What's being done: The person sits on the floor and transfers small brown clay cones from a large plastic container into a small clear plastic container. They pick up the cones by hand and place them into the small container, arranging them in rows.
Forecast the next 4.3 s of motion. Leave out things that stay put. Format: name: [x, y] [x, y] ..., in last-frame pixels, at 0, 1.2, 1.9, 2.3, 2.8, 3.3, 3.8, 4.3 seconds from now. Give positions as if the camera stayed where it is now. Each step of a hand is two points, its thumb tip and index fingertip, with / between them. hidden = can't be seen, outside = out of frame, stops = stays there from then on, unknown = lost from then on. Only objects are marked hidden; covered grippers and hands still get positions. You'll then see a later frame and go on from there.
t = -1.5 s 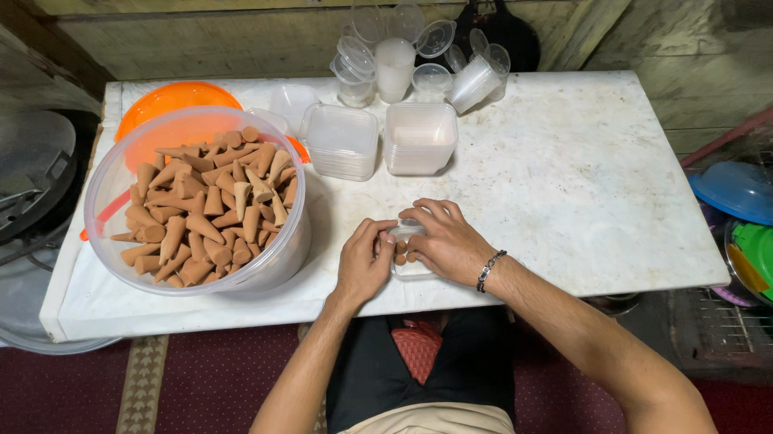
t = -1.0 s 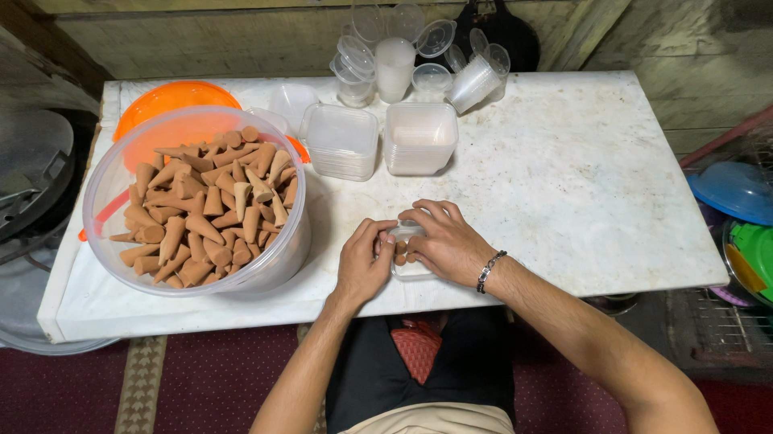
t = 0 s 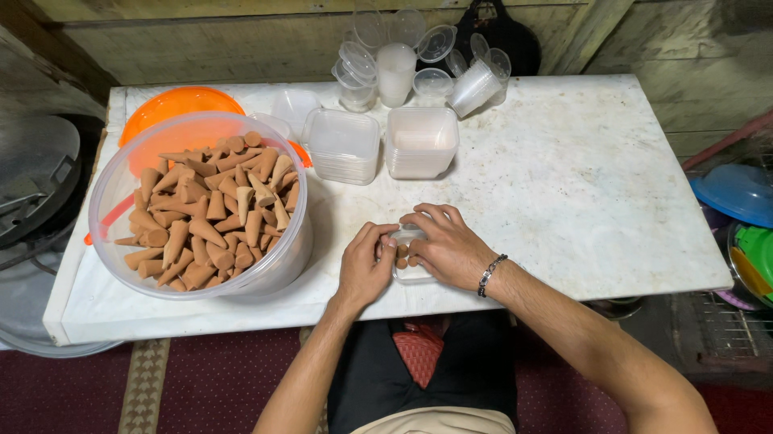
left hand: [391, 240]/[397, 228] [390, 240]/[397, 228] [316, 283]/[316, 243] [117, 195]/[118, 167] [204, 218]/[196, 204] [205, 223]/[193, 203] [248, 217]/[240, 203] [415, 266]/[421, 213]
right hand: [418, 260]/[416, 259] [424, 261]/[417, 254] [340, 204]/[327, 193] [249, 150]/[221, 143] [251, 152]/[221, 137] [252, 154]/[224, 139] [316, 157]/[289, 140] [441, 242]/[440, 223]

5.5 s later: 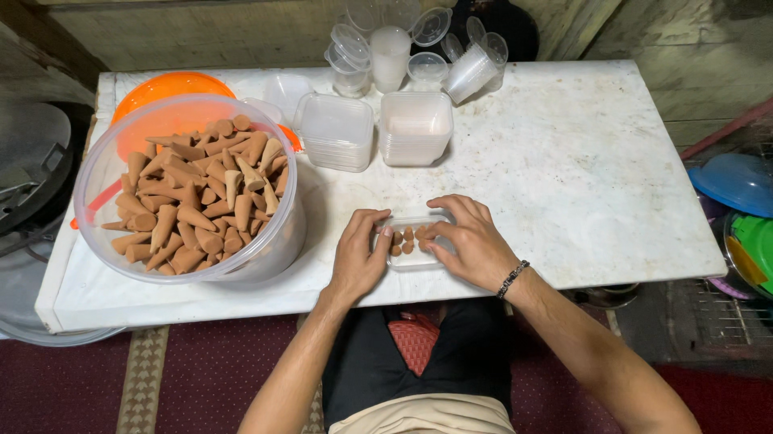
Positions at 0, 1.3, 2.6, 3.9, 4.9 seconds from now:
left hand: [388, 228]/[389, 213] [388, 229]/[391, 217] [387, 230]/[387, 214] [107, 185]/[107, 145] [149, 220]/[132, 202]
right hand: [434, 247]/[429, 241] [426, 248]/[423, 242] [429, 239]/[424, 228] [220, 131]/[202, 110] [227, 164]/[217, 137]

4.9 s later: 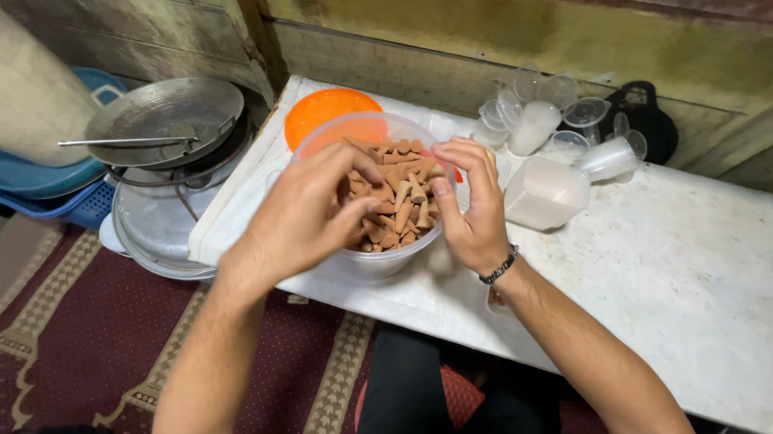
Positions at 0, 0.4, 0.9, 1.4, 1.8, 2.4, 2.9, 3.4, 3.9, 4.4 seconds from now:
small brown clay cone: hidden [530, 274] [555, 286] [560, 289] [538, 295] stops
left hand: [382, 201]/[375, 184] [531, 269]/[530, 263] [546, 279]/[542, 277] [512, 268]/[511, 260] [498, 274]/[499, 261] [499, 277]/[500, 264] [499, 277]/[500, 265] [499, 277]/[500, 265] [499, 278]/[500, 265] [499, 297]/[505, 258]
right hand: [440, 178]/[438, 155] [544, 290]/[538, 271] [560, 298]/[569, 286] [575, 300]/[572, 291] [548, 310]/[542, 307] [540, 311]/[535, 305] [539, 309]/[537, 304] [537, 309]/[537, 304] [536, 311]/[537, 305] [543, 311]/[542, 302]

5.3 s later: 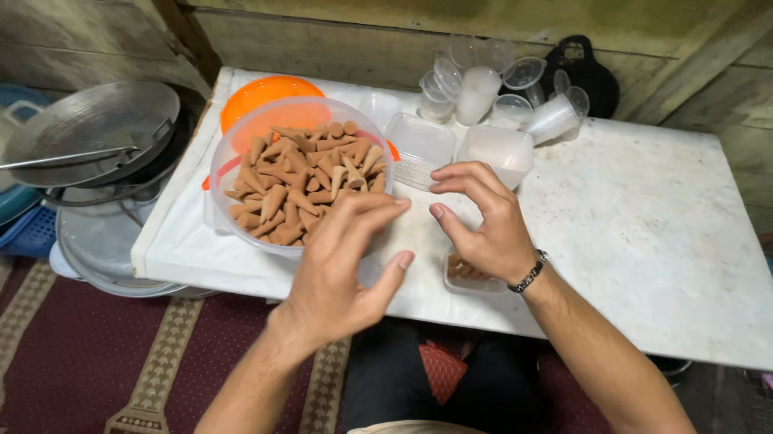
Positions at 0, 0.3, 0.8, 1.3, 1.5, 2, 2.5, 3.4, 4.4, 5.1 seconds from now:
small brown clay cone: hidden hidden hidden hidden hidden hidden [320, 126] [523, 243] [460, 274] [463, 283]
left hand: [407, 252]/[409, 204] [282, 166]/[275, 127] [281, 178]/[290, 157] [294, 172]/[296, 168] [302, 148]/[306, 141] [353, 136]/[332, 117] [307, 132]/[301, 125] [501, 258]/[508, 229] [448, 256]/[453, 250] [448, 257]/[454, 249]
right hand: [435, 204]/[431, 191] [384, 133]/[372, 121] [361, 128]/[349, 114] [364, 127]/[351, 115] [375, 127]/[362, 106] [383, 125]/[372, 105] [377, 126]/[366, 109] [537, 249]/[539, 237] [464, 284]/[469, 286] [474, 284]/[472, 283]

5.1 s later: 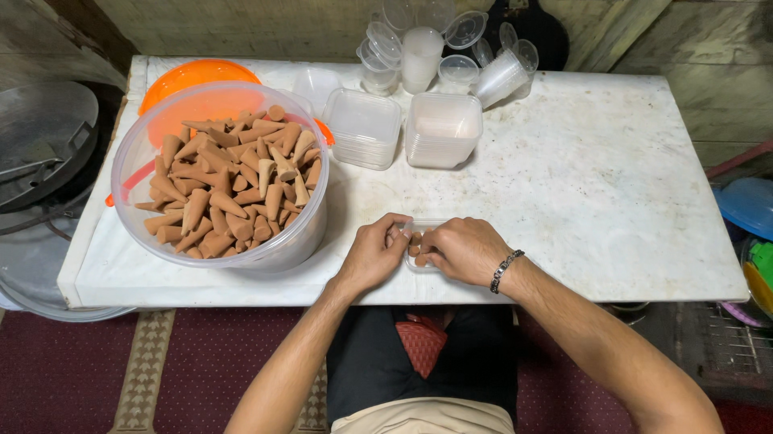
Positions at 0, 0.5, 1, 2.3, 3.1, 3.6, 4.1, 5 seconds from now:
small brown clay cone: [422, 259] [426, 260] [422, 261] [421, 260] [437, 258] [430, 259] stops

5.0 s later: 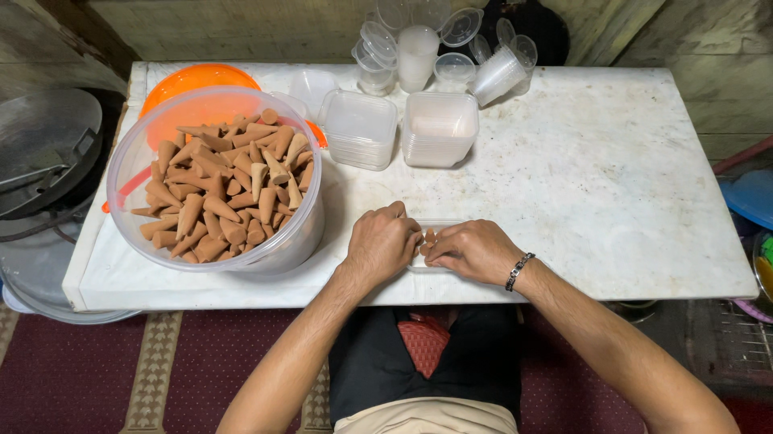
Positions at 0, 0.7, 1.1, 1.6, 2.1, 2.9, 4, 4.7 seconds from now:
small brown clay cone: [429, 262] [420, 261] [416, 261] [417, 262] [415, 260] [403, 262] [403, 262] hidden
small brown clay cone: hidden hidden hidden hidden hidden hidden [265, 106] [481, 241]
left hand: [415, 234]/[415, 231] [410, 234]/[411, 229] [410, 234]/[411, 230] [410, 234]/[412, 230] [409, 233]/[411, 230] [244, 167]/[245, 140] [186, 124]/[189, 108] [472, 257]/[483, 214]
right hand: [434, 261]/[428, 260] [421, 263]/[416, 262] [422, 262]/[415, 260] [426, 260]/[417, 258] [425, 262]/[418, 261] [336, 167]/[323, 164] [284, 112]/[271, 98] [486, 251]/[474, 239]

